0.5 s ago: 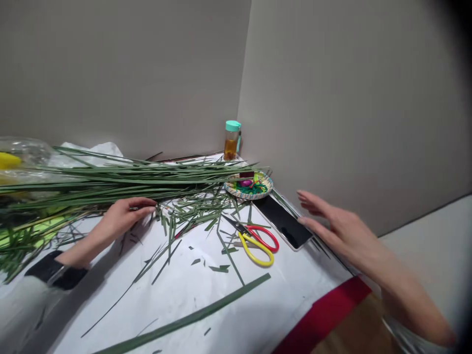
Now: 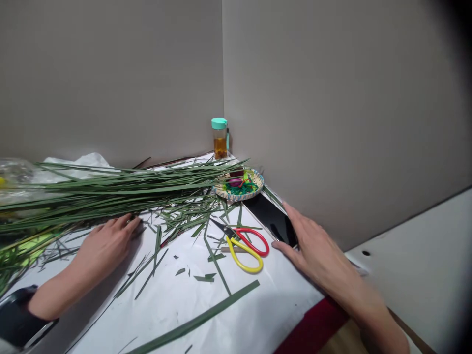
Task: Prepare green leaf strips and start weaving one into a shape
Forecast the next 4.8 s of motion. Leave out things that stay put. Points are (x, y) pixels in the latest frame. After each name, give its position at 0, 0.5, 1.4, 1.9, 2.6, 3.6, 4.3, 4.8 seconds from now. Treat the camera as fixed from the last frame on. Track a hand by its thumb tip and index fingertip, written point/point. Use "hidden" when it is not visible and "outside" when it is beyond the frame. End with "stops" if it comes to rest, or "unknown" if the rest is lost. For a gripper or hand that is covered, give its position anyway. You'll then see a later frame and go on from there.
wide green leaf strip: (198, 322) (198, 322) (198, 322) (198, 322) (219, 290) (168, 298) (157, 306) (156, 305)
wooden-handled craft tool: (233, 250) (233, 250) (164, 208) (129, 288) (119, 348) (135, 309) (122, 340) (113, 348)
left hand: (132, 232)/(141, 222) (223, 249)/(228, 252) (141, 214)/(147, 219) (84, 328)/(92, 330) outside outside outside outside
right hand: (277, 239)/(284, 204) (277, 240)/(281, 207) (252, 258)/(241, 237) (84, 325)/(92, 325) outside (96, 348)/(115, 353) outside outside

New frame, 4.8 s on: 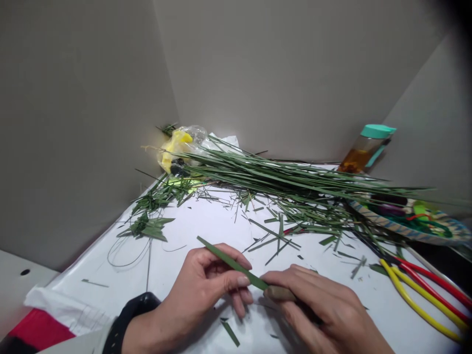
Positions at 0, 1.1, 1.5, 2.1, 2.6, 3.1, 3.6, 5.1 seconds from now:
wide green leaf strip: (254, 280) (259, 289) (262, 299) (295, 316) (354, 330) (356, 331) (354, 330) (350, 329)
wooden-handled craft tool: (286, 296) (293, 291) (279, 291) (291, 271) (285, 287) (285, 287) (285, 287) (282, 290)
left hand: (254, 274)/(249, 270) (244, 264)/(236, 267) (241, 280)/(246, 290) (237, 289)/(233, 304) (237, 289)/(231, 303) (240, 287)/(228, 303) (240, 289)/(235, 305) (227, 285)/(220, 298)
right hand: (282, 293)/(261, 290) (288, 297)/(280, 307) (285, 298)/(278, 311) (277, 264)/(266, 277) (265, 288)/(265, 295) (265, 289)/(264, 295) (264, 292)/(264, 296) (267, 294)/(267, 301)

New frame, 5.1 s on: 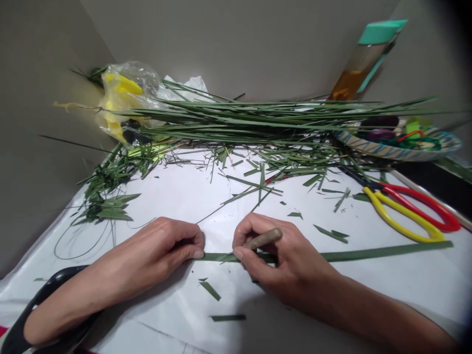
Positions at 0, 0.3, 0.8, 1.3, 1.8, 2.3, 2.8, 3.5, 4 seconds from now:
wide green leaf strip: (328, 257) (332, 257) (330, 257) (325, 247) (321, 247) stops
wooden-handled craft tool: (260, 241) (260, 243) (258, 242) (252, 252) (254, 254) (255, 255) (257, 258) (255, 261) (256, 264)
left hand: (201, 249)/(196, 262) (212, 251)/(206, 268) (221, 248)/(218, 263) (217, 250)/(214, 266) (214, 249)/(215, 263) (216, 251)/(213, 270) (217, 251)/(217, 267) (218, 254)/(215, 273) (209, 256)/(201, 277)
right hand: (244, 248)/(242, 256) (243, 248)/(243, 256) (241, 251)/(241, 256) (235, 253)/(245, 266) (238, 254)/(244, 266) (241, 257)/(247, 269) (242, 257)/(248, 267) (244, 263)/(246, 272) (242, 262)/(246, 274)

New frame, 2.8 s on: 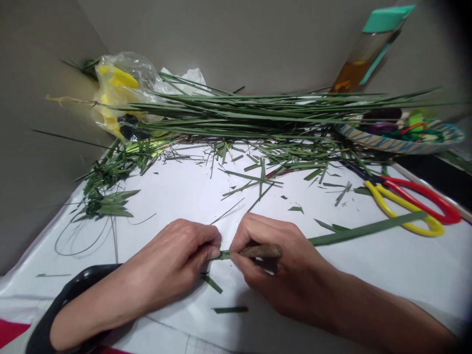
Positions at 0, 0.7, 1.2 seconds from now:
left hand: (218, 246)/(219, 262) (219, 249)/(217, 267) (210, 250)/(202, 271)

